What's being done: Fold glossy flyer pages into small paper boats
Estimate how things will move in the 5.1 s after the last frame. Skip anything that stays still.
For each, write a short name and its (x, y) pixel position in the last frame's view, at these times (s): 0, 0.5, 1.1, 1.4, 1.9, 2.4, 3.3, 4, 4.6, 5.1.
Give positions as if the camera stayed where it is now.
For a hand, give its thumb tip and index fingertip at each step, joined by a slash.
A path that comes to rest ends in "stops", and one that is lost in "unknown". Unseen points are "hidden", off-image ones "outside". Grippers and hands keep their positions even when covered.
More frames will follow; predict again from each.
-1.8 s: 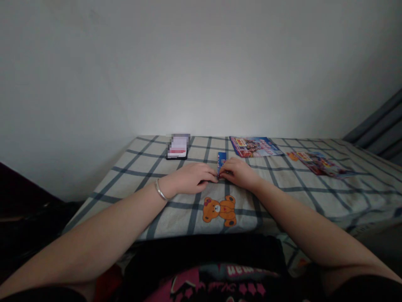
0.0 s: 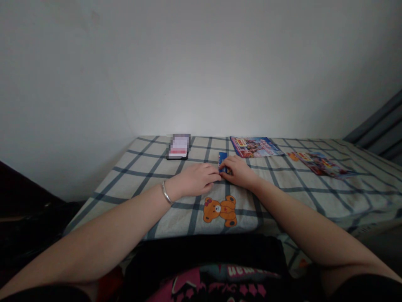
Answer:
left hand: (213, 183)/(220, 182) (212, 184)/(221, 182) (211, 182)/(219, 180) (212, 181)/(219, 181) (211, 182)/(217, 181) (215, 181)/(213, 176) (210, 173)/(214, 169) (206, 163)/(208, 164) (207, 173)/(215, 174) (210, 179)/(218, 173)
right hand: (221, 174)/(220, 170) (221, 174)/(220, 170) (224, 171)/(220, 170) (222, 174)/(220, 166) (227, 169)/(225, 161) (226, 170)/(221, 161) (226, 167)/(226, 154) (233, 159)/(231, 152) (227, 176)/(223, 176) (226, 178)/(224, 179)

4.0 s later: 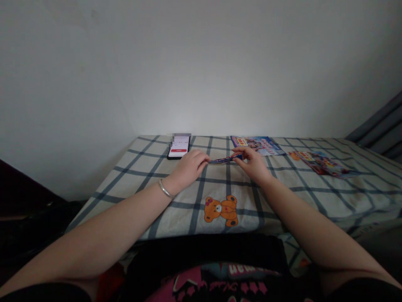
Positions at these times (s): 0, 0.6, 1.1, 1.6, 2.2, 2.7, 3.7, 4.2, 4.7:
folded glossy flyer page: (222, 160) (219, 168) (220, 167) (221, 166) stops
left hand: (207, 162)/(209, 163) (207, 172)/(216, 173) (211, 178)/(219, 172) (210, 186)/(221, 180) (207, 189)/(219, 183) (206, 188)/(219, 180) (208, 189)/(220, 182) stops
right hand: (234, 158)/(231, 152) (228, 175)/(224, 175) (226, 177)/(225, 179) (228, 179)/(223, 181) (224, 175)/(223, 175) (223, 174)/(223, 173) (223, 173)/(223, 171) (224, 177)/(220, 169) (226, 172)/(221, 157)

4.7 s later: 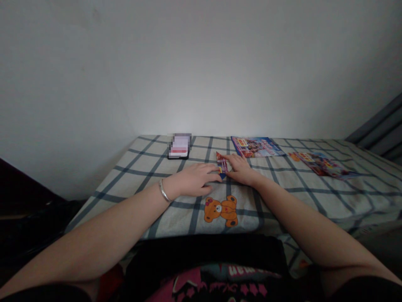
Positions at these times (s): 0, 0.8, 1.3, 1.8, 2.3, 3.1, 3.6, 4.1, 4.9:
left hand: (210, 188)/(220, 182) (212, 181)/(219, 170) (214, 181)/(219, 161) (215, 182)/(224, 166) (212, 179)/(222, 166) (216, 171)/(216, 168) (212, 167)/(214, 160) (211, 167)/(218, 156) (212, 169)/(222, 160)
right hand: (226, 172)/(221, 157) (229, 169)/(223, 157) (226, 167)/(222, 152) (224, 168)/(223, 148) (229, 168)/(223, 147) (222, 171)/(219, 151) (223, 171)/(218, 159) (225, 169)/(221, 157) (226, 165)/(227, 165)

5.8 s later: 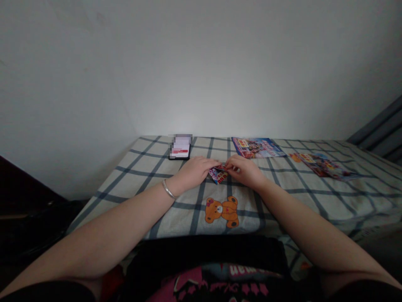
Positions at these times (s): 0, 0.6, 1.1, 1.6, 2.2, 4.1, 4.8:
left hand: (209, 168)/(221, 165) (208, 169)/(217, 164) (209, 171)/(218, 170) (209, 172)/(217, 174) (212, 178)/(219, 174) (214, 176)/(217, 168) (214, 176)/(214, 168)
right hand: (228, 170)/(227, 172) (225, 174)/(224, 176) (226, 174)/(225, 177) (226, 176)/(221, 177) (227, 176)/(222, 178) (228, 174)/(226, 176) (226, 177)/(220, 177)

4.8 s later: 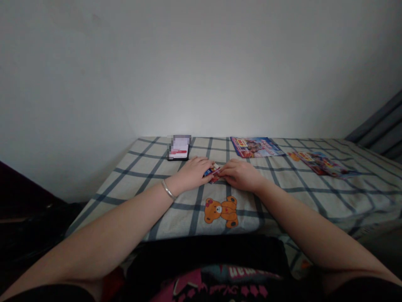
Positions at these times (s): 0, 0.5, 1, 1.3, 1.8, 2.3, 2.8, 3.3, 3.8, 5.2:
folded glossy flyer page: (214, 172) (213, 172) (213, 172) (213, 172) (214, 172) (214, 171) (213, 171) (217, 178) stops
left hand: (213, 176)/(213, 168) (207, 175)/(207, 175) (205, 176)/(202, 176) (208, 180)/(207, 170) (207, 175)/(210, 167) (207, 178)/(201, 174) (206, 173)/(202, 175) (212, 179)/(207, 181) (213, 181)/(214, 175) (212, 177)/(216, 170)

